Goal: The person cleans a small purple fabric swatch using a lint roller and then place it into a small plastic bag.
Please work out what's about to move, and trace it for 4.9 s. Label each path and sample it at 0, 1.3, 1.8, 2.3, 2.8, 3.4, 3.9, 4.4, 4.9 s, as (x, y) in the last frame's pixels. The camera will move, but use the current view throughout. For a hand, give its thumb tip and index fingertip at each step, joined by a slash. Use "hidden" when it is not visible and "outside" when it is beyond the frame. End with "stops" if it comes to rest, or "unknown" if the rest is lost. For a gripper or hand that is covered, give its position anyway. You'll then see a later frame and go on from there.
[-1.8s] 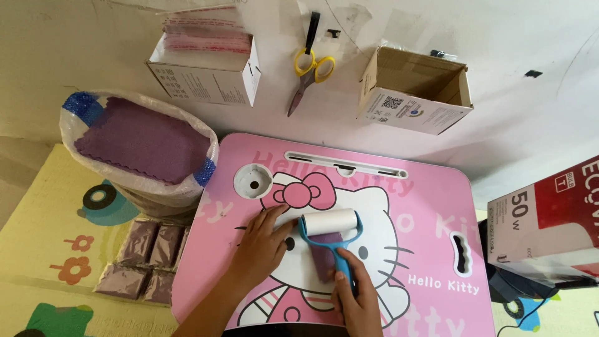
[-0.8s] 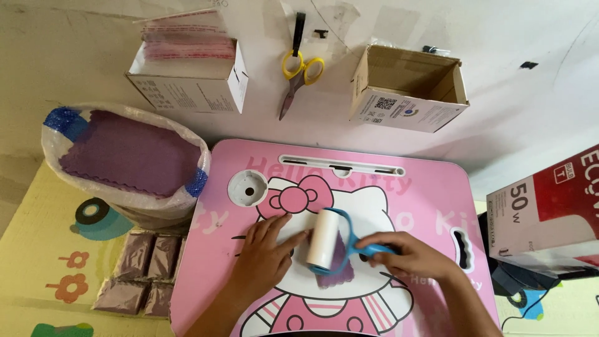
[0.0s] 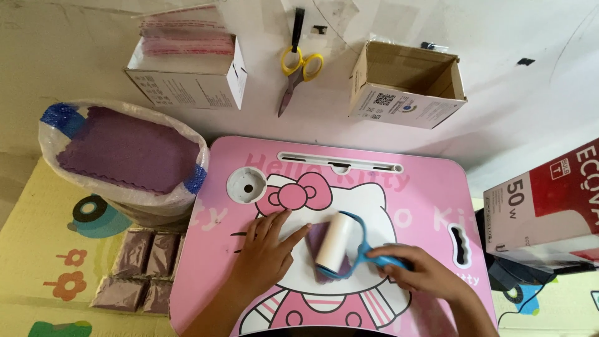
blue lint roller: (354, 250) (341, 256) (340, 253) (340, 250) (347, 266) (354, 251) (340, 246) (348, 283) (333, 244)
right hand: (388, 270)/(368, 258) (353, 300)/(349, 274) unknown

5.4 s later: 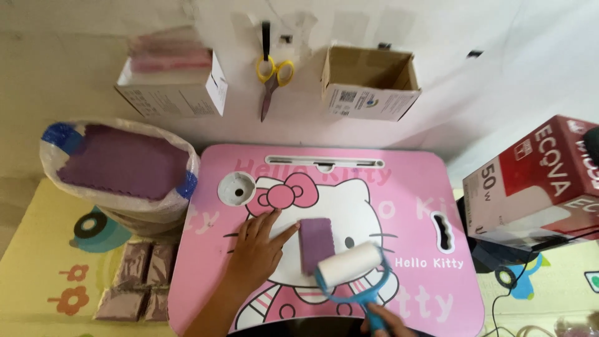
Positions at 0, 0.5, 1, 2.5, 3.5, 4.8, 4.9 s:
blue lint roller: (358, 283) (418, 58) (366, 49) (387, 75) stops
small clear plastic bag: hidden hidden hidden hidden (206, 45) (337, 236) (338, 238)
left hand: (278, 248)/(297, 223) (281, 245)/(298, 223) (276, 235)/(296, 219) (231, 178)/(231, 146) (187, 41)/(194, 39) (355, 261)/(359, 256) (358, 273)/(360, 251)
right hand: (377, 329)/(371, 303) (467, 118)/(470, 86) (424, 51)/(404, 51) (336, 213)/(332, 194) (334, 204)/(333, 191) (342, 222)/(332, 210) (342, 219)/(335, 213)

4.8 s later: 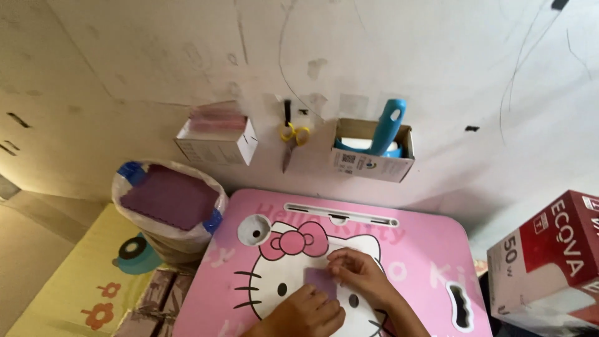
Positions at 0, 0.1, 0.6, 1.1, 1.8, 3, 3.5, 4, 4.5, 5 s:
small purple fabric swatch: (320, 284) (320, 284) (320, 284) (320, 284) (312, 295) (334, 256) (335, 258) (332, 258) stops
small clear plastic bag: (325, 286) (327, 288) (320, 292) (301, 288) (293, 290) (310, 313) (313, 313) (313, 314) (312, 315) (311, 304)
left hand: (336, 313)/(340, 307) (340, 326)/(342, 303) (304, 275)/(307, 271) (282, 276)/(285, 277) (281, 276)/(282, 278) (314, 289)/(314, 289) (313, 287)/(314, 288) (313, 287)/(317, 284) (313, 285)/(317, 281) (308, 276)/(314, 270)
right hand: (334, 274)/(327, 260) (335, 270)/(329, 264) (333, 272)/(329, 262) (336, 271)/(331, 262) (333, 281)/(333, 277) (352, 247)/(350, 242) (349, 246)/(349, 244) (347, 247)/(346, 244) (344, 250)/(343, 247) (348, 247)/(347, 246)

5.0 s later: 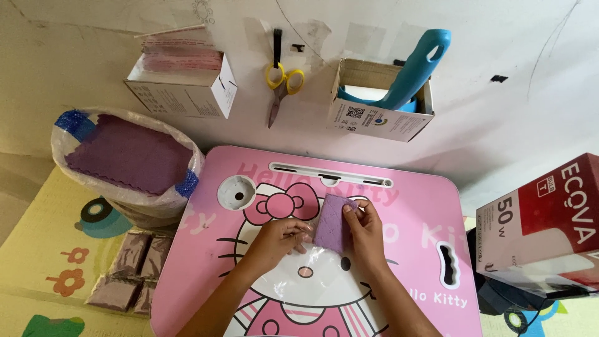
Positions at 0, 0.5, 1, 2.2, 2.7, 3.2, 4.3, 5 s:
small purple fabric swatch: (333, 224) (333, 225) (328, 232) (314, 214) (316, 208) (313, 216) (307, 238) (309, 239)
small clear plastic bag: (307, 267) (305, 260) (305, 249) (313, 223) (313, 222) (314, 238) (309, 245) (310, 239)
left hand: (303, 238)/(309, 232) (308, 232)/(313, 224) (305, 223)/(310, 219) (295, 207)/(291, 181) (298, 215)/(300, 181) (299, 221)/(301, 195) (300, 222)/(301, 192) (306, 222)/(291, 177)
right hand: (347, 208)/(346, 206) (345, 210)/(344, 207) (330, 219)/(335, 204) (331, 219)/(334, 196) (324, 223)/(335, 192) (323, 227)/(327, 204) (322, 227)/(321, 217) (329, 224)/(340, 195)

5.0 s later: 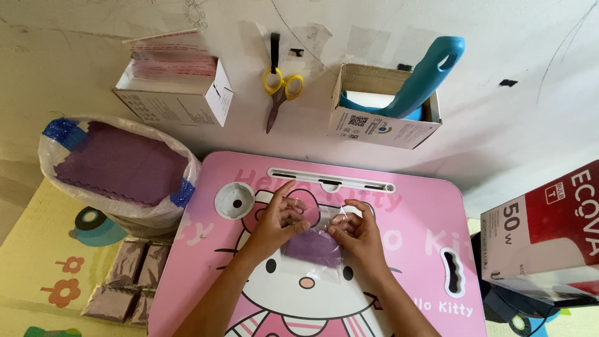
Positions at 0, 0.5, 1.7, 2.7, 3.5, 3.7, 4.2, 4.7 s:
small purple fabric swatch: (313, 246) (318, 235) (320, 231) (323, 224) (327, 227) (328, 227) (330, 224) (328, 219)
small clear plastic bag: (314, 246) (318, 233) (320, 226) (323, 219) (327, 222) (329, 224) (330, 224) (328, 219)
left hand: (310, 228)/(294, 182) (305, 221)/(299, 186) (311, 218)/(300, 182) (303, 208)/(307, 202) (306, 212)/(310, 202) (307, 213)/(312, 209) (300, 215)/(304, 217) (309, 223)/(306, 187)
right hand: (333, 231)/(344, 201) (333, 226)/(338, 204) (341, 221)/(340, 207) (355, 212)/(339, 203) (353, 216)/(344, 208) (355, 215)/(347, 211) (360, 217)/(355, 218) (366, 207)/(350, 196)

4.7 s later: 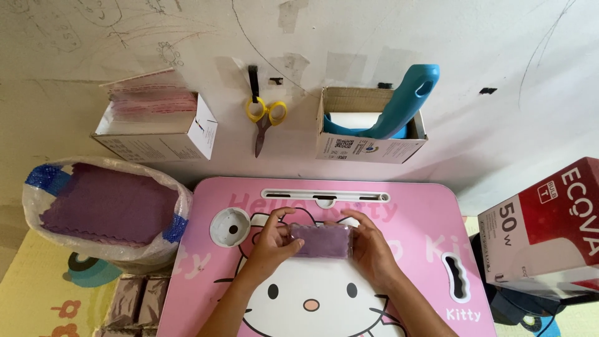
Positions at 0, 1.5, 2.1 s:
left hand: (302, 246)/(296, 209) (304, 252)/(314, 240) (305, 240)/(299, 218)
right hand: (357, 225)/(341, 213) (341, 241)/(355, 219) (350, 230)/(357, 206)

